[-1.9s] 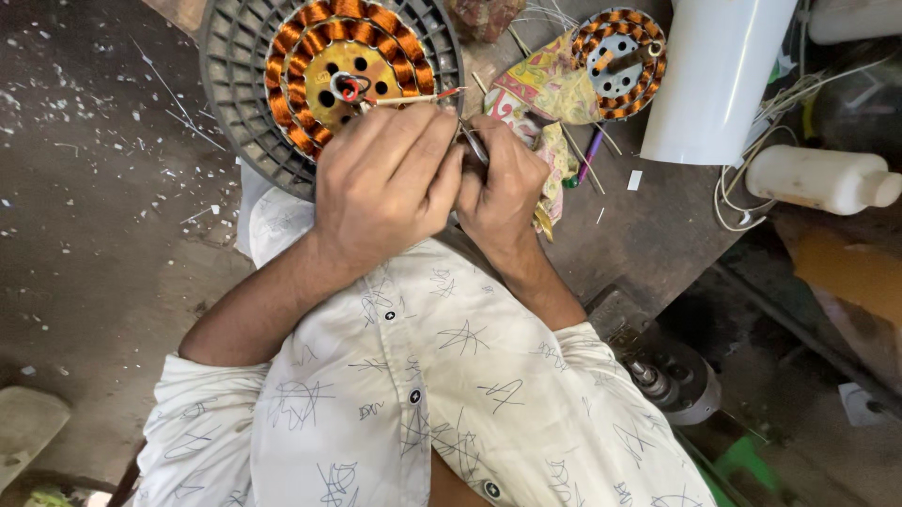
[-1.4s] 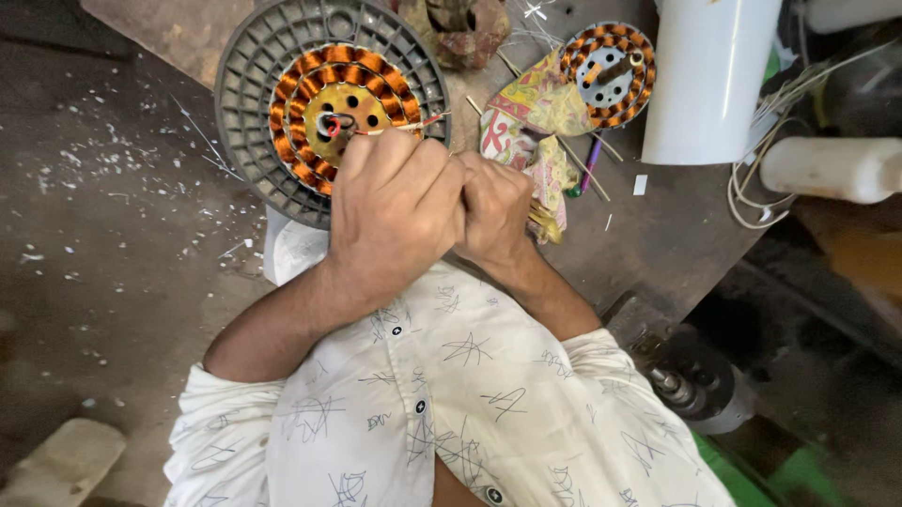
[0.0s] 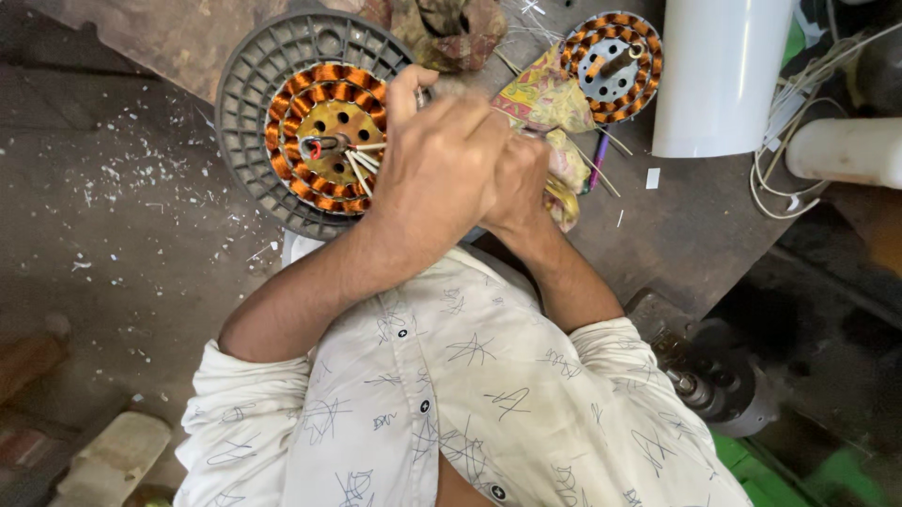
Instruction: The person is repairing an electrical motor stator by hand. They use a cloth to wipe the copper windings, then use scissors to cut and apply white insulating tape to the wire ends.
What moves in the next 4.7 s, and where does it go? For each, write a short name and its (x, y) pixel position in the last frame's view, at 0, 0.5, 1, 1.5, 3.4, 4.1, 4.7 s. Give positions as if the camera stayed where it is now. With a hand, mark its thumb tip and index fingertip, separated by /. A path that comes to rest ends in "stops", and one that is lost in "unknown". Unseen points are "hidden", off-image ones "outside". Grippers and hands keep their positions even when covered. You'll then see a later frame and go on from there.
large copper-wound stator with yellow centre: (335, 138) (344, 139) (349, 142) (355, 142) (362, 150) (376, 89) (367, 112)
round grey ribbed plastic spool: (328, 125) (328, 125) (328, 125) (328, 125) (328, 125) (353, 107) (326, 101)
metal scissors with yellow-wrapped handles: hidden hidden (497, 183) (490, 176) hidden (462, 226) (462, 226)
left hand: (496, 150)/(492, 144) (478, 193)/(487, 188) (499, 235)/(486, 233) (497, 244)/(487, 242) unknown
right hand: (452, 157)/(476, 154) (485, 194)/(478, 187) (471, 194)/(458, 183) (455, 183)/(470, 190) (475, 178)/(468, 153) (441, 15)/outside (440, 122)/(419, 52)

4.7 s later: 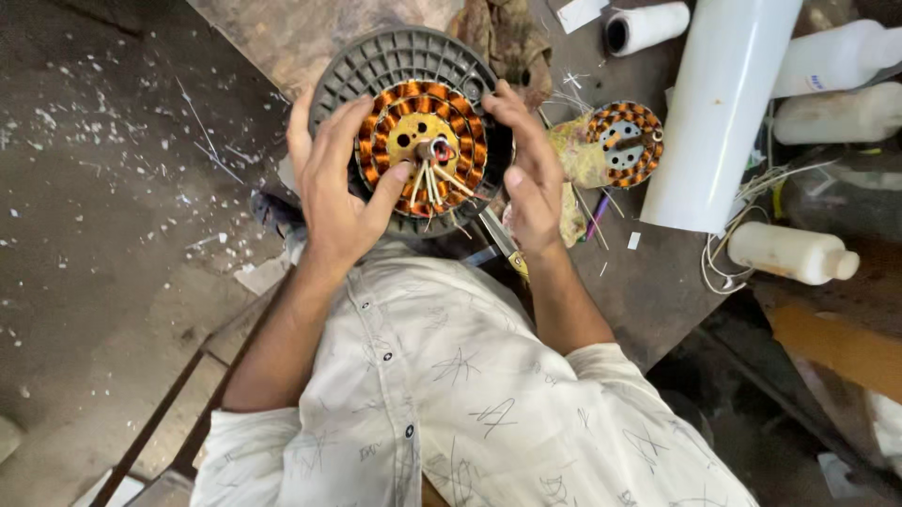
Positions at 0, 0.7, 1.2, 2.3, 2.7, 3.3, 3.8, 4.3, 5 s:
large copper-wound stator with yellow centre: (421, 146) (426, 153) (428, 148) (421, 153) (422, 153) (422, 154) (434, 133) stops
left hand: (405, 162)/(367, 103) (440, 220)/(438, 198) (421, 179)/(417, 165) (428, 208)/(441, 200) (445, 212)/(438, 197) (413, 237)/(409, 188) (446, 216)/(446, 193) (439, 180)/(432, 169) (441, 173)/(434, 165)
right hand: (506, 174)/(494, 113) (457, 198)/(459, 188) (436, 206)/(442, 184) (452, 219)/(456, 205) (446, 217)/(454, 200) (443, 243)/(459, 218) (469, 215)/(469, 195) (458, 193)/(459, 178) (449, 190)/(459, 176)

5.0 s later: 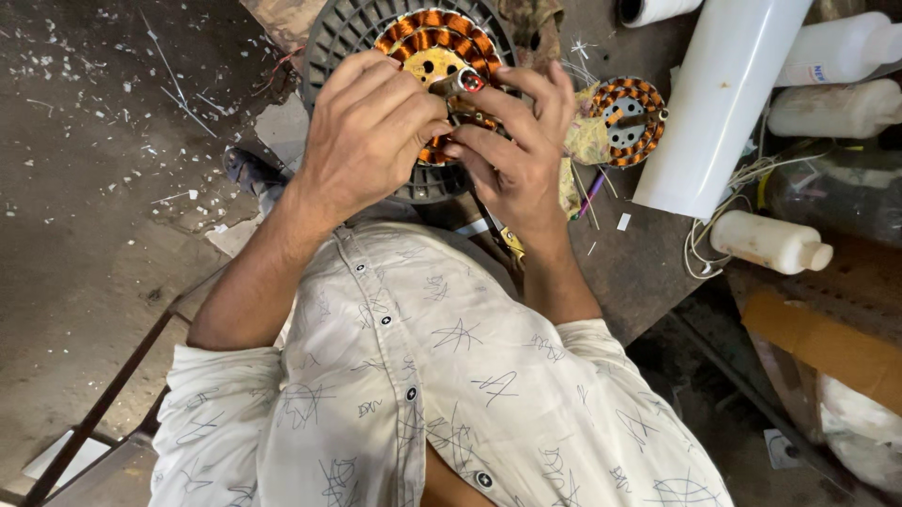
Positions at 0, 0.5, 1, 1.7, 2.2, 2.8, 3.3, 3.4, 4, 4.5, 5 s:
left hand: (441, 127)/(434, 117) (436, 157)/(443, 149) (421, 154)/(435, 155) (433, 148)/(433, 147) (429, 158)/(390, 107) (447, 167)/(450, 145) (410, 124)/(424, 112) (420, 125)/(425, 113) (427, 143)/(436, 138) (435, 167)/(439, 163) (446, 173)/(431, 148)
right hand: (447, 148)/(459, 132) (452, 162)/(461, 147) (454, 168)/(463, 155) (451, 169)/(463, 143) (480, 163)/(489, 105) (462, 163)/(466, 150) (424, 158)/(442, 135) (422, 143)/(441, 135) (450, 175)/(458, 164) (449, 180)/(462, 173) (441, 178)/(457, 155)

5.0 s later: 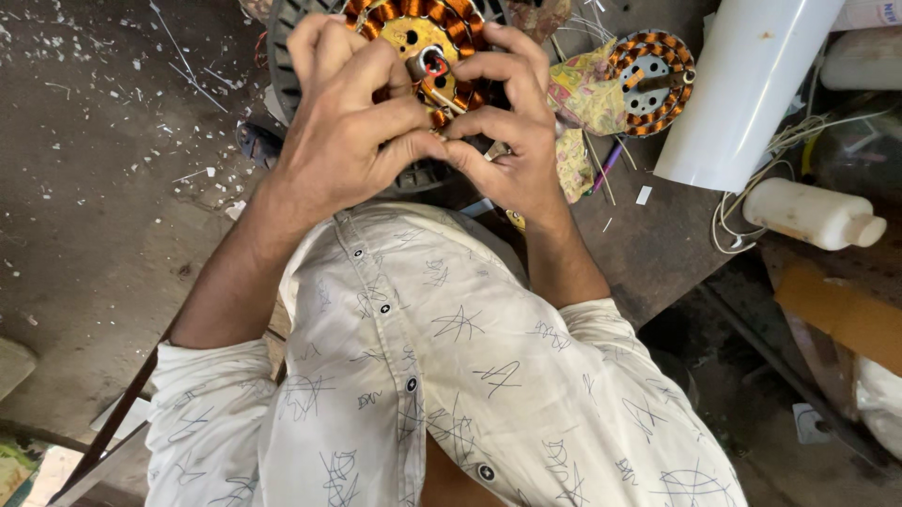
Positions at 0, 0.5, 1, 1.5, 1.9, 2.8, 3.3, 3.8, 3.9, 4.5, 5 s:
left hand: (439, 152)/(423, 125) (460, 131)/(465, 109) (430, 112)/(439, 93) (422, 133)/(435, 107) (439, 146)/(443, 130) (437, 138)/(441, 126) (439, 146)/(437, 110) (418, 141)/(353, 31) (422, 141)/(363, 33) (454, 60)/(450, 31) (429, 64)/(403, 38)
right hand: (436, 156)/(453, 131) (471, 131)/(482, 116) (450, 133)/(460, 110) (457, 151)/(472, 130) (464, 154)/(474, 133) (454, 143)/(470, 127) (445, 140)/(473, 93) (459, 110)/(453, 95) (459, 90)/(462, 77) (459, 80)/(456, 62) (443, 83)/(455, 86)

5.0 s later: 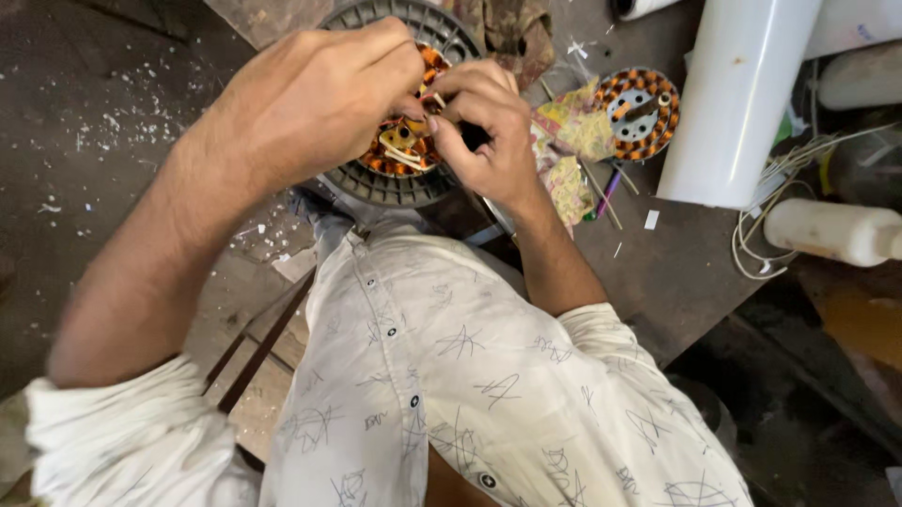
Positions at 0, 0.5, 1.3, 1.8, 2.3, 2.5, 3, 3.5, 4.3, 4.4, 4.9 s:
left hand: (411, 99)/(387, 79) (388, 82)/(371, 75) (399, 93)/(402, 86) (412, 100)/(386, 83) (397, 98)/(384, 75) (410, 93)/(378, 72) (411, 73)/(373, 74) (413, 65)/(404, 58) (353, 22)/(385, 58) (356, 26)/(389, 61) (373, 42)/(400, 58)
right hand: (435, 121)/(446, 123) (428, 123)/(440, 128) (431, 116)/(442, 121) (424, 130)/(427, 116) (420, 137)/(422, 103) (418, 132)/(424, 108) (420, 124)/(425, 104) (421, 150)/(425, 137) (434, 148)/(434, 122) (447, 153)/(440, 125) (448, 148)/(450, 140)

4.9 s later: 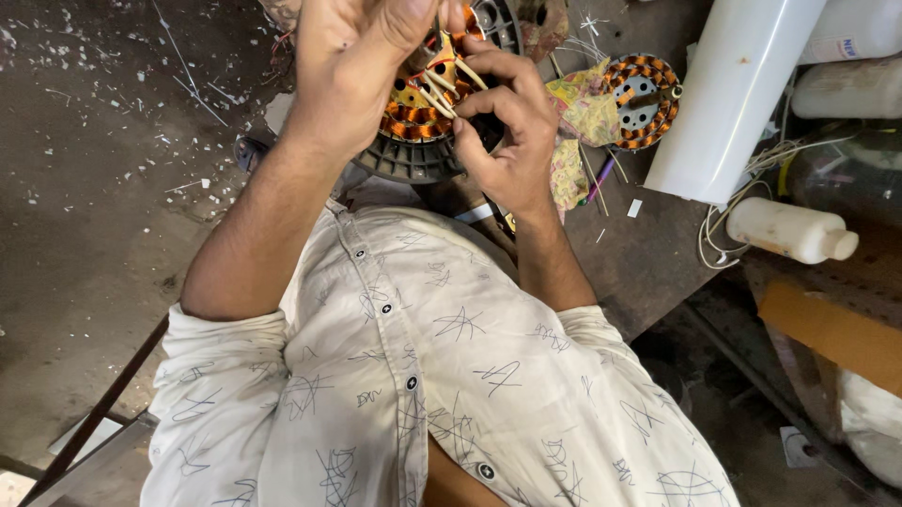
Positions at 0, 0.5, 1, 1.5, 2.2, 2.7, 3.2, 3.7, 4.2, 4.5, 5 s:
large copper-wound stator with yellow centre: (419, 69) (414, 67) (413, 69) (418, 71) (423, 64) (419, 68) (420, 70) (413, 65) (399, 76) stops
left hand: outside/(440, 18) (397, 6)/outside (396, 26)/(393, 15) (434, 114)/(402, 67) (434, 134)/(429, 93) (432, 141)/(429, 95) (432, 144)/(425, 93) (445, 159)/(440, 137) (413, 129)/(398, 119) (425, 132)/(409, 115) (396, 124)/(389, 123)
right hand: (459, 122)/(463, 114) (468, 141)/(469, 129) (465, 141)/(470, 126) (455, 118)/(460, 110) (446, 119)/(448, 110) (446, 122)/(445, 115) (459, 149)/(459, 151) (462, 146)/(466, 133) (417, 137)/(426, 124) (410, 137)/(413, 127) (431, 159)/(441, 150)

